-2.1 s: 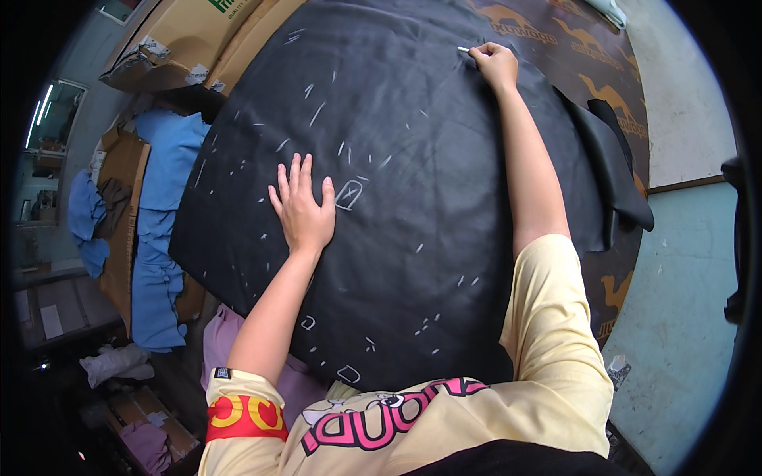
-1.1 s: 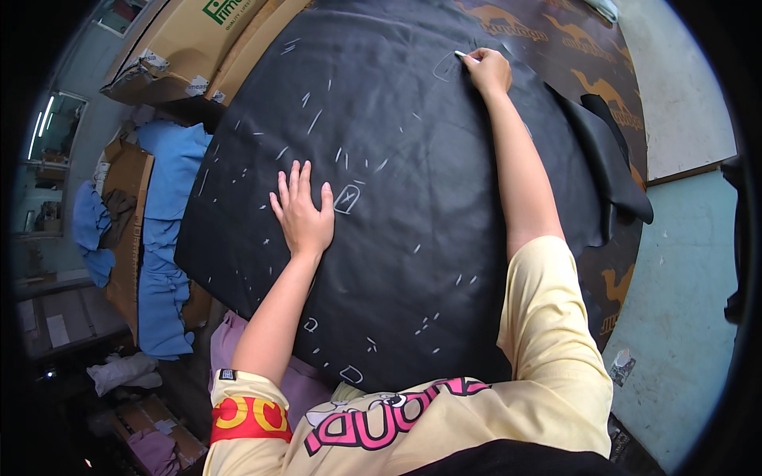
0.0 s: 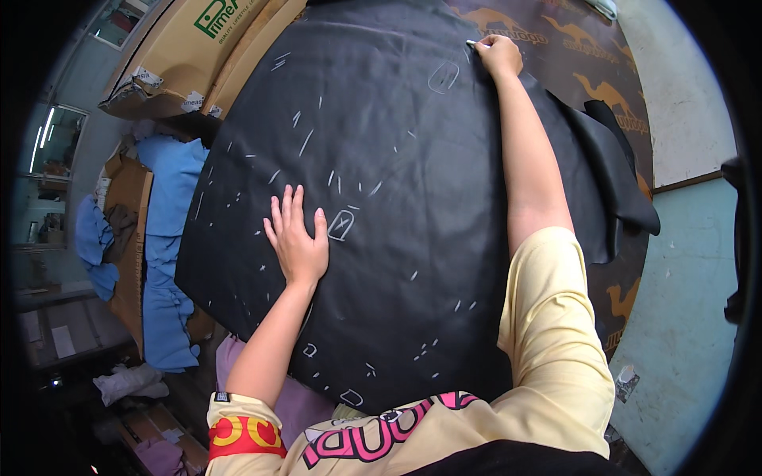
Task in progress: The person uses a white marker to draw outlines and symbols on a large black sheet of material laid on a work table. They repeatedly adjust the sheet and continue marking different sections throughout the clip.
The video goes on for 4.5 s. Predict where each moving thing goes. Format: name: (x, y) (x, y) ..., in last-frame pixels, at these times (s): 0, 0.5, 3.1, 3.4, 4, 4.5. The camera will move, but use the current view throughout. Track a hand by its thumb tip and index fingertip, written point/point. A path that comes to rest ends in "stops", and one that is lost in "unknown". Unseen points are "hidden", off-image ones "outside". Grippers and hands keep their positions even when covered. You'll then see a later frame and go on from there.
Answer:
white marker: (474, 44) (486, 42) (519, 94) (534, 88) (518, 63) (506, 73)
right hand: (473, 45)/(479, 46) (486, 44)/(491, 46) (518, 98)/(520, 93) (533, 89)/(535, 88) (514, 62)/(515, 62) (504, 74)/(501, 76)

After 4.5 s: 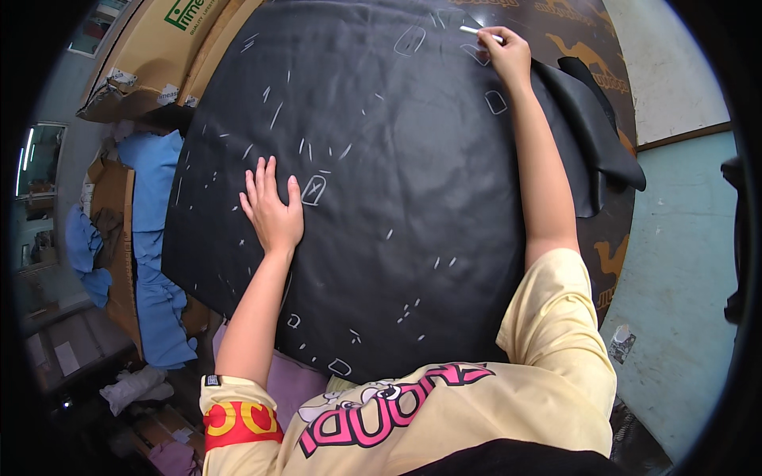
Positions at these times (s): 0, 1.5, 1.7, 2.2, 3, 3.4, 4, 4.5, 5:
white marker: (480, 33) (642, 134) (616, 130) (607, 175) (570, 272) (566, 273) (576, 264) (563, 333) (531, 344)
large black leather sheet: (375, 170) (395, 165) (388, 162) (408, 184) (420, 195) stops
right hand: (478, 34)/(475, 36) (648, 140)/(635, 138) (623, 127)/(614, 132) (659, 41)/(656, 32) (567, 274)/(572, 264) (563, 272)/(567, 266) (572, 261)/(575, 257) (561, 334)/(565, 324) (528, 346)/(532, 338)

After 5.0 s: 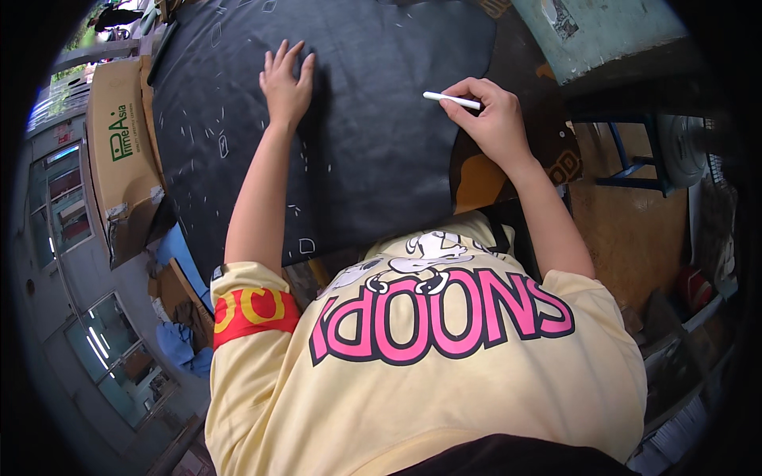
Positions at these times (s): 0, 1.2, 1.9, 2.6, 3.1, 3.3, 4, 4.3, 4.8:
white marker: (451, 100) (449, 30) (432, 26) (515, 43) (478, 14) (465, 11) (478, 116) (527, 53) (324, 119)
large black leather sheet: (262, 98) (262, 98) (262, 98) (262, 98) (262, 98) (262, 98) (262, 98) (261, 90) (278, 154)
right hand: (446, 102)/(449, 94) (446, 28)/(451, 27) (431, 27)/(437, 25) (526, 52)/(515, 42) (478, 14)/(477, 18) (465, 12)/(467, 18) (475, 113)/(481, 112) (539, 59)/(530, 58) (337, 101)/(336, 112)

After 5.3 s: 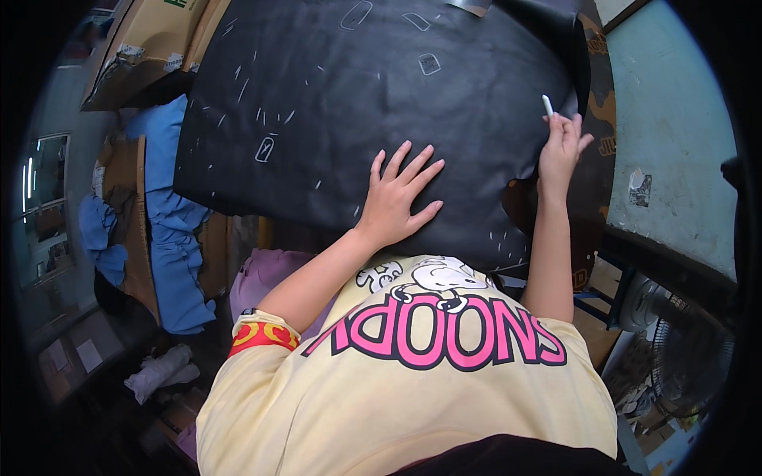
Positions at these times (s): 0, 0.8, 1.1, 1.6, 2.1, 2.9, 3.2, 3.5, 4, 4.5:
white marker: (549, 108) (422, 121) (477, 61) (566, 86) (611, 69) (424, 64) (648, 56) (629, 79) (452, 39) (448, 36)
large black leather sheet: (369, 137) (371, 133) (358, 133) (373, 129) (369, 121) (361, 119) (364, 121) (364, 120) (371, 122) (371, 122)
left hand: (436, 200)/(439, 164) (279, 77)/(279, 66) (284, 74)/(284, 65) (286, 72)/(288, 65) (295, 75)/(286, 66) unknown
right hand: (557, 117)/(546, 118) (418, 122)/(427, 118) (483, 64)/(476, 67) (572, 86)/(558, 91) (591, 53)/(596, 67) (431, 105)/(443, 73) (627, 57)/(634, 60) (600, 64)/(604, 88) (444, 38)/(449, 34) (442, 35)/(447, 30)

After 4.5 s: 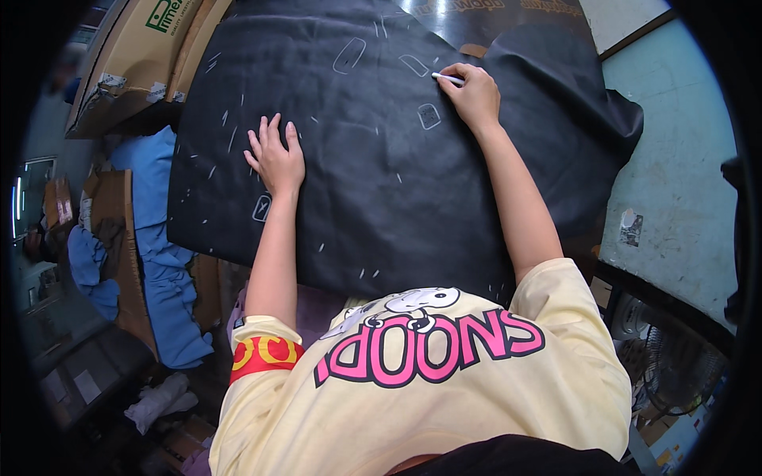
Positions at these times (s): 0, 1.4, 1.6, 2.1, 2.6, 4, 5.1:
white marker: (448, 79) (471, 79) (461, 84) (561, 104) (557, 112) (586, 156) (483, 212)
large black leather sheet: (369, 175) (369, 175) (369, 175) (369, 175) (369, 175) (369, 175) (344, 194)
right hand: (442, 78)/(446, 71) (461, 77)/(464, 73) (454, 81)/(454, 81) (552, 96)/(553, 97) (549, 107)/(554, 108) (580, 149)/(583, 147) (491, 210)/(486, 207)

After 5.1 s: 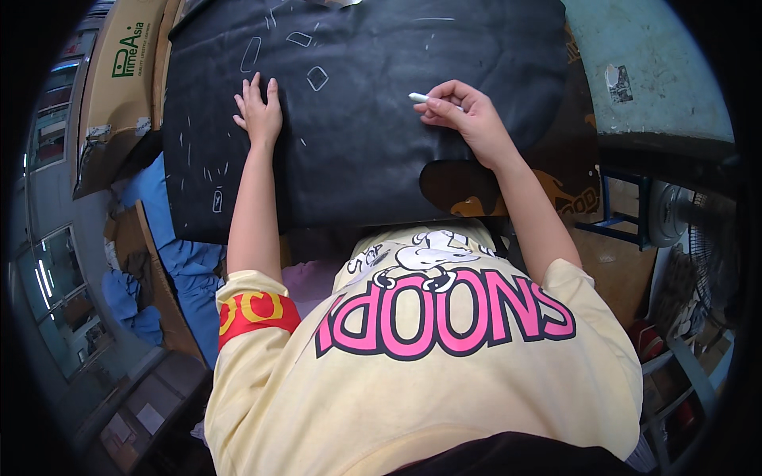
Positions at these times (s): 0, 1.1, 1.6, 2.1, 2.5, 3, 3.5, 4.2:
white marker: (429, 101) (491, 62) (536, 61) (525, 44) (518, 48) (529, 76) (551, 47) (519, 48)
right hand: (434, 95)/(432, 96) (485, 63)/(491, 62) (532, 52)/(530, 54) (516, 42)/(521, 45) (509, 46)/(517, 52) (522, 70)/(528, 74) (542, 42)/(544, 43) (517, 48)/(522, 50)

